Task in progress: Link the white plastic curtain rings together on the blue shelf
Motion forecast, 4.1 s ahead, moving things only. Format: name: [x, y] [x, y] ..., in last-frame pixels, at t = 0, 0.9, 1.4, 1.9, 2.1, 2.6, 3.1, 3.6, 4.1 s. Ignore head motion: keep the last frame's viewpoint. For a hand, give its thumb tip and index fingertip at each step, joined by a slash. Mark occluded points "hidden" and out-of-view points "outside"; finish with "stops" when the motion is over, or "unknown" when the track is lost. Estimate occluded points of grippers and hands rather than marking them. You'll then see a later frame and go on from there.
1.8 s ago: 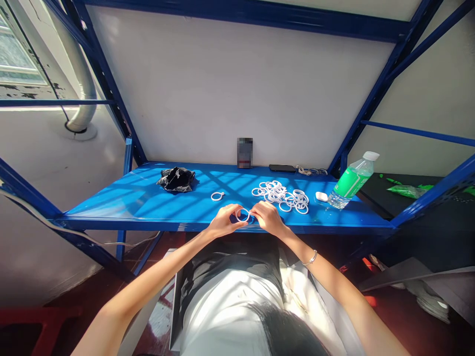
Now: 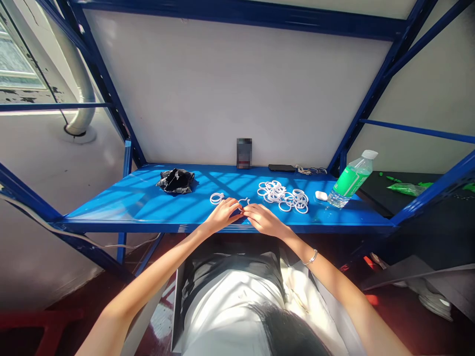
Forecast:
white plastic curtain ring: [243, 204] [242, 211] [243, 215] [241, 213] [233, 202] [218, 199] hidden hidden hidden
white plastic curtain ring: hidden hidden hidden hidden hidden [255, 197] [246, 201] stops
left hand: [243, 214]/[243, 210] [244, 221]/[245, 204] [246, 222]/[243, 211] [245, 219]/[242, 209] [236, 206]/[232, 197] [223, 202]/[218, 195] [237, 207]/[240, 199] [248, 209]/[244, 208] [245, 198]/[245, 209]
right hand: [249, 219]/[240, 217] [251, 212]/[248, 211] [252, 213]/[250, 216] [249, 212]/[246, 208] [252, 205]/[252, 196] [255, 204]/[249, 203] [251, 211]/[242, 210] [254, 208]/[247, 206] [252, 207]/[249, 205]

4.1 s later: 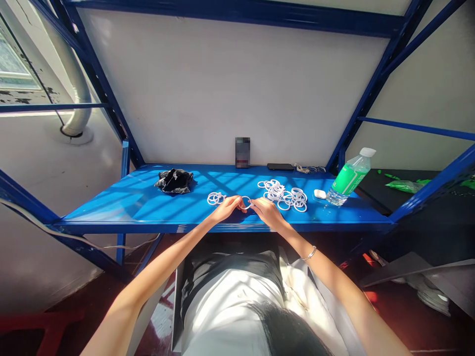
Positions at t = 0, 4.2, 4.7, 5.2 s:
white plastic curtain ring: hidden [279, 184] [269, 189] [264, 188]
right hand: [251, 206]/[247, 205] [284, 183]/[281, 185] [276, 187]/[273, 187] [271, 190]/[270, 192]

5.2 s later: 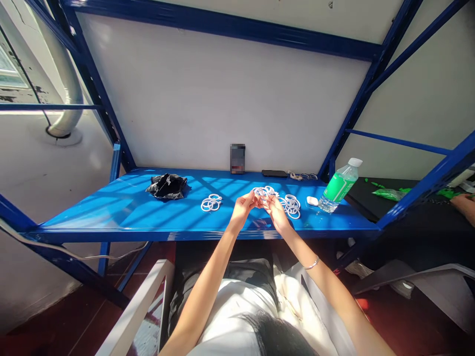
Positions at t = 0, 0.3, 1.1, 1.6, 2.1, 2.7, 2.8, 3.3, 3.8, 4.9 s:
white plastic curtain ring: [259, 195] [256, 200] [256, 201] [256, 204] [257, 206] [256, 207] [253, 206] [214, 199] hidden hidden
left hand: [256, 191]/[259, 205] [254, 194]/[254, 206] [254, 197]/[254, 197] [264, 210]/[259, 199] [264, 212]/[261, 202] [264, 213]/[261, 204] [261, 210]/[257, 201] [219, 199]/[213, 193] [247, 204]/[247, 194] [259, 214]/[255, 203]
right hand: [266, 196]/[265, 198] [272, 200]/[270, 199] [262, 203]/[259, 204] [263, 202]/[262, 203] [264, 203]/[264, 205] [263, 203]/[262, 206] [262, 202]/[260, 203] [260, 208]/[258, 208] [260, 205]/[257, 206] [260, 203]/[255, 202]

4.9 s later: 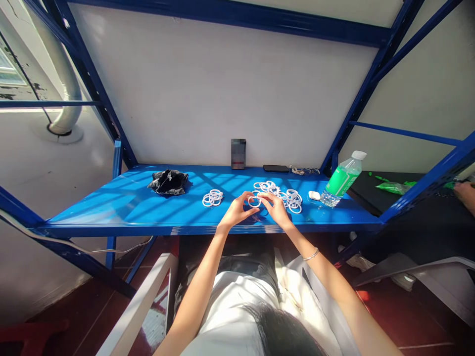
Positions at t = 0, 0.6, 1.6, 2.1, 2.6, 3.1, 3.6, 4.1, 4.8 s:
white plastic curtain ring: [254, 201] [251, 201] [244, 198] [217, 195] [219, 196] hidden hidden hidden hidden
left hand: [260, 208]/[256, 198] [259, 207]/[256, 197] [249, 201]/[246, 191] [221, 196]/[217, 189] [224, 199]/[218, 189] [253, 200]/[257, 192] [251, 198]/[253, 202] [255, 195]/[256, 199] [261, 203]/[258, 192]

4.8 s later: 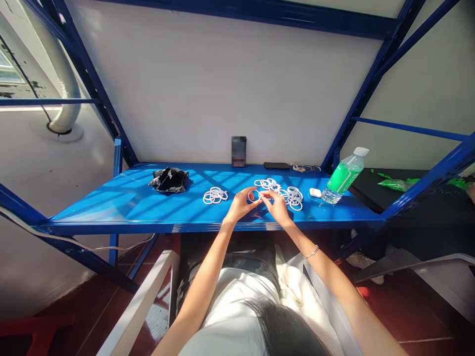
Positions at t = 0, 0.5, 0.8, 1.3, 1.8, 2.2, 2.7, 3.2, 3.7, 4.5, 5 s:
white plastic curtain ring: [254, 196] [255, 196] [254, 196] [255, 197] [254, 196] [220, 191] hidden hidden hidden hidden hidden
white plastic curtain ring: hidden hidden hidden hidden hidden [264, 195] [254, 198] [251, 199] stops
left hand: [262, 200]/[259, 189] [263, 201]/[259, 189] [262, 201]/[259, 189] [264, 204]/[259, 193] [261, 201]/[256, 192] [225, 191]/[220, 185] [234, 189]/[228, 181] [255, 206]/[252, 192] [254, 205]/[251, 193] [256, 207]/[251, 198] [256, 207]/[251, 199]
right hand: [261, 196]/[259, 194] [262, 195]/[260, 194] [262, 196]/[260, 193] [263, 196]/[261, 196] [265, 195]/[261, 195] [264, 200]/[260, 195] [258, 201]/[255, 204] [257, 203]/[253, 205] [258, 199]/[257, 199] [259, 200]/[259, 203] [260, 200]/[258, 203]

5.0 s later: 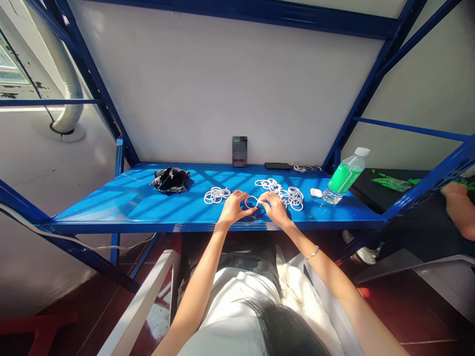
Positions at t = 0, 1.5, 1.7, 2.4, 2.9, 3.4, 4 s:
white plastic curtain ring: [251, 202] [232, 197] [231, 193] stops
white plastic curtain ring: hidden [260, 195] [255, 198] [256, 206] [257, 201] [252, 199] [251, 201]
left hand: [257, 207]/[252, 199] [240, 193]/[239, 193] [250, 198]/[249, 199] [257, 202]/[253, 212] [261, 204]/[259, 206] [250, 194]/[250, 203] [260, 205]/[256, 196]
right hand: [260, 200]/[258, 203] [262, 201]/[253, 192] [261, 203]/[250, 197] [261, 203]/[252, 194] [261, 199]/[253, 193] [259, 201]/[253, 194] [259, 200]/[254, 200]

